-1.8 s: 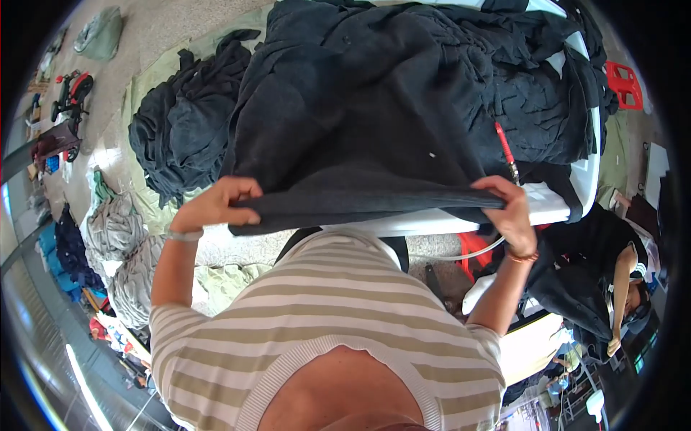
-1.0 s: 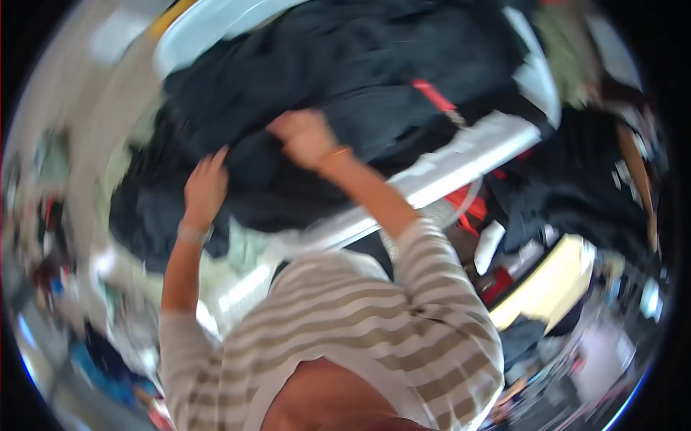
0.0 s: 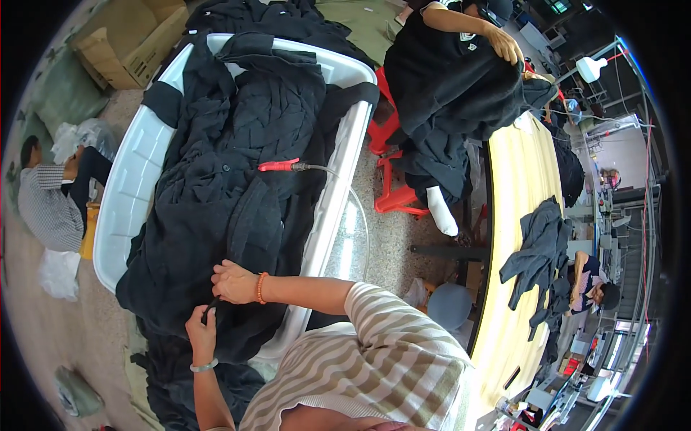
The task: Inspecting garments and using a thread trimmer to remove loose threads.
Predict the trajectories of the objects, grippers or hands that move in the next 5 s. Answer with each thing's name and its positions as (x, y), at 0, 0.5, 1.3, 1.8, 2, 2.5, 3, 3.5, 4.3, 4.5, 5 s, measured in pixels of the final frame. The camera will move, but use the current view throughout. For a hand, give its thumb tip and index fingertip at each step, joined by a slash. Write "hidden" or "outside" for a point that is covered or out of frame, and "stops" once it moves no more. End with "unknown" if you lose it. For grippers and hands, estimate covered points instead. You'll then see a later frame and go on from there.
black buttoned garment: (205, 275) (202, 277) (205, 279) (208, 295) (207, 294) (206, 286) (199, 280) (202, 285) (204, 275) stops
left hand: (211, 310)/(208, 308) (225, 308)/(217, 300) (226, 309)/(221, 306) (213, 311)/(212, 318) (195, 304)/(194, 308) (168, 264)/(161, 265) (184, 272)/(183, 272) (192, 311)/(193, 309) (192, 312)/(195, 310) (193, 306)/(196, 305) (201, 315)/(200, 310)
right hand: (223, 300)/(222, 295) (228, 303)/(228, 298) (233, 304)/(230, 300) (227, 278)/(226, 276) (221, 267)/(224, 266) (225, 271)/(225, 270) (215, 286)/(211, 281) (208, 310)/(204, 308) (204, 315)/(196, 311) (207, 309)/(200, 303) (210, 312)/(210, 306)

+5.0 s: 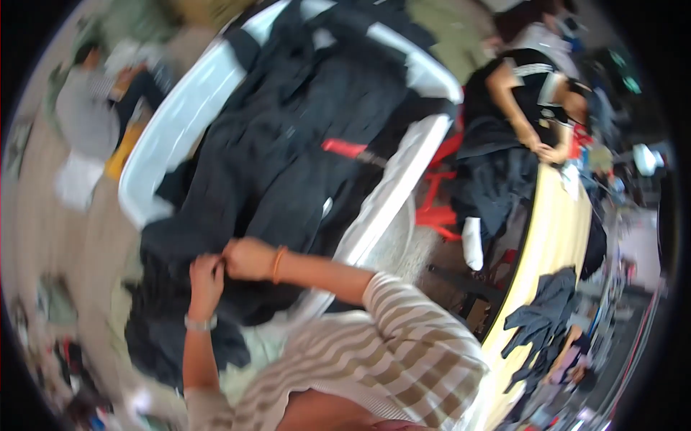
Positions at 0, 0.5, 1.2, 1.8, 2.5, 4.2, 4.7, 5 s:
black buttoned garment: (238, 221) (225, 250) (249, 240) (242, 240) (247, 248) (248, 269) (253, 263) (244, 275)
left hand: (222, 265)/(222, 259) (217, 288)/(217, 284) (245, 283)/(240, 275) (241, 260)/(238, 257) (221, 256)/(215, 244) (251, 312)/(247, 300) (249, 285)/(256, 274) (216, 294)/(216, 288)
right hand: (232, 264)/(234, 259) (234, 285)/(230, 285) (263, 289)/(263, 287) (268, 280)/(264, 276) (274, 301)/(269, 298) (335, 228)/(333, 222) (347, 219)/(345, 214) (341, 224)/(338, 220)

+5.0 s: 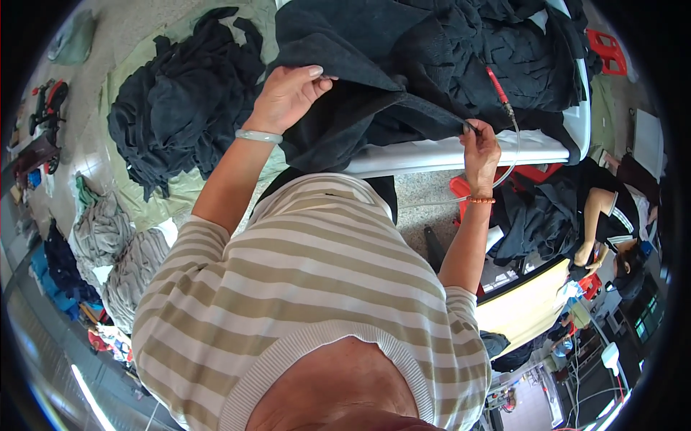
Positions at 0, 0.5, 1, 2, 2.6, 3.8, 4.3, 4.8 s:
black buttoned garment: (356, 81) (368, 71) (380, 72) (392, 71) (386, 66) (366, 73) (360, 104) (352, 105)
left hand: (316, 69)/(324, 64) (378, 109)/(365, 95) (380, 99)/(378, 99) (352, 98)/(347, 102) (362, 108)/(344, 117) (357, 105)/(363, 110) (336, 157)/(331, 149) (339, 152)/(337, 149)
right hand: (469, 128)/(469, 123) (453, 120)/(456, 118) (435, 125)/(441, 117) (383, 105)/(380, 96) (371, 111)/(372, 100) (375, 133)/(382, 127) (416, 131)/(419, 127) (408, 135)/(404, 122)

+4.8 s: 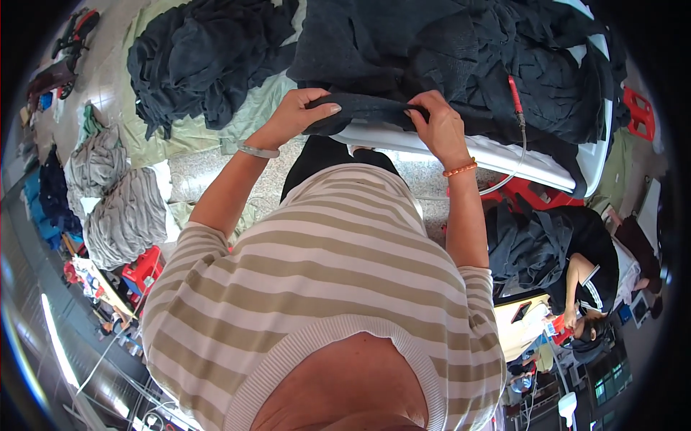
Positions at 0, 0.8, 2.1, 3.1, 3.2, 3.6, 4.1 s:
black buttoned garment: (362, 70) (354, 83) (372, 59) (414, 65) (406, 67) (383, 44) (373, 64)
left hand: (337, 111)/(337, 109) (303, 159)/(305, 154) (338, 87)/(339, 86) (352, 76)/(356, 72) (343, 85)/(357, 74) (333, 88)/(338, 84) (293, 108)/(297, 100)
right hand: (411, 113)/(410, 99) (379, 139)/(378, 133) (350, 107)/(349, 97) (352, 83)/(364, 78) (346, 85)/(359, 80) (346, 107)/(349, 94) (360, 129)/(365, 127)

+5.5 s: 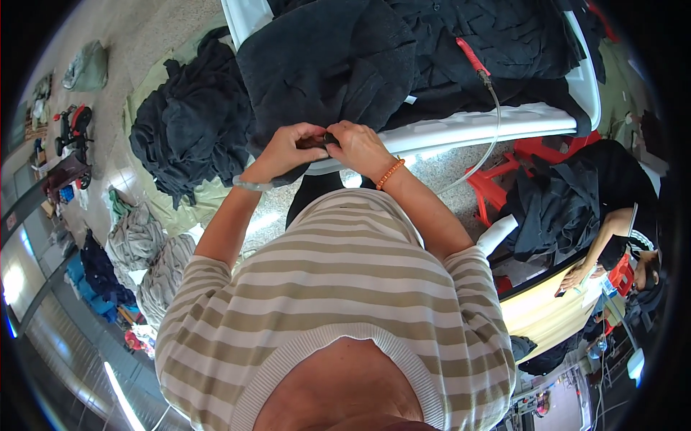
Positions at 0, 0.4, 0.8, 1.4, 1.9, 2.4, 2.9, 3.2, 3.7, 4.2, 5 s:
black buttoned garment: (324, 81) (323, 87) (318, 92) (323, 83) (317, 71) (331, 69) (324, 73) (316, 80) (313, 88) (320, 95) (315, 92)
left hand: (321, 145)/(322, 139) (312, 141)/(317, 135) (273, 154)/(277, 148) (319, 119)/(321, 116) (331, 123)/(333, 121) (331, 136)/(337, 128) (321, 137)/(324, 134) (293, 143)/(295, 139) (297, 162)/(300, 154) (346, 121)/(337, 110) (334, 119)/(336, 105)
right hand: (330, 145)/(333, 138) (333, 147)/(325, 140) (339, 153)/(341, 148) (360, 148)/(362, 146) (342, 135)/(344, 125) (342, 140)/(346, 133) (336, 149)/(333, 144) (364, 148)/(361, 143) (350, 144)/(343, 126) (364, 177)/(361, 178) (348, 139)/(345, 129)

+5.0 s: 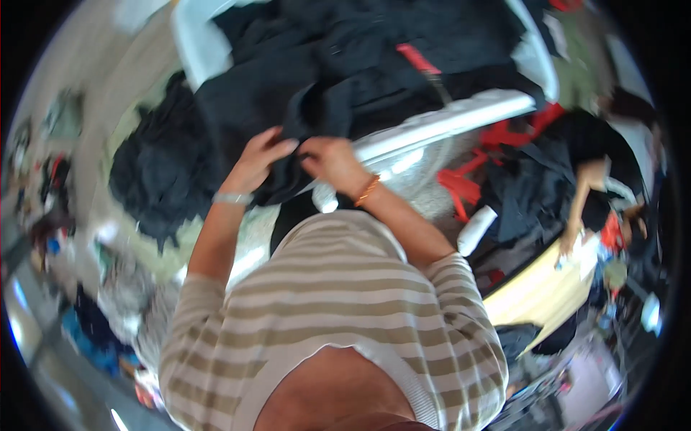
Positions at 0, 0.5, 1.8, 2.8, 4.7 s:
black buttoned garment: (270, 124) (280, 119) (273, 111) (274, 114) (140, 201)
left hand: (290, 145)/(291, 133) (284, 161)/(285, 148) (284, 146)/(284, 141) (295, 163)/(288, 158) (84, 212)/(83, 206)
right hand: (306, 162)/(301, 153) (302, 171)/(295, 164) (300, 159)/(295, 153) (305, 161)/(308, 150) (403, 89)/(412, 74)

